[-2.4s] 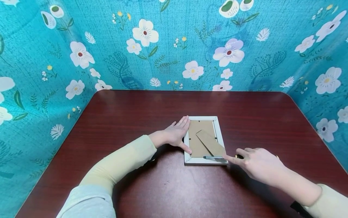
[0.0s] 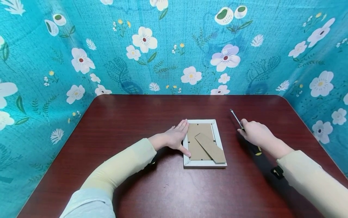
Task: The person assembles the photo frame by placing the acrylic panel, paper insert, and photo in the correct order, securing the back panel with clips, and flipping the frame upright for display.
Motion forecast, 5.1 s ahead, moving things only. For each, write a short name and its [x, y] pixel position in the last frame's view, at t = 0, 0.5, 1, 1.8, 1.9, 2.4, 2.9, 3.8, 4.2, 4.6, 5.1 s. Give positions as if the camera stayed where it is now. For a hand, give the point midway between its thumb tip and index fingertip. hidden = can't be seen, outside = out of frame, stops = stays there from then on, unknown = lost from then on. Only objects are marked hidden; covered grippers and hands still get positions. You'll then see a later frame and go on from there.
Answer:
wooden photo frame: [203, 142] [203, 142] [203, 142] [203, 142] [203, 142] [202, 143] [201, 139] [192, 111] [195, 103] [194, 106] [192, 110]
right hand: [245, 130] [243, 133] [242, 132] [222, 129] [220, 129] [216, 135] [217, 131] [209, 104] [206, 96] [208, 103] [207, 106]

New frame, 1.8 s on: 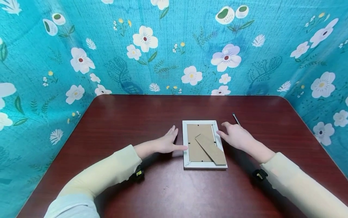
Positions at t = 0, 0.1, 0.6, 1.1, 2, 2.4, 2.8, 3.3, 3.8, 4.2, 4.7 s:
wooden photo frame: [203, 144] [203, 144] [203, 143] [202, 139] [193, 110] [196, 101] [195, 104] [193, 108] [193, 110] [188, 118] [188, 126]
left hand: [186, 138] [186, 141] [190, 141] [190, 134] [188, 118] [191, 117] [192, 121] [191, 123] [190, 120] [177, 106] [176, 120]
right hand: [224, 128] [222, 129] [218, 134] [218, 131] [210, 103] [207, 94] [209, 101] [209, 105] [209, 104] [209, 107] [209, 108]

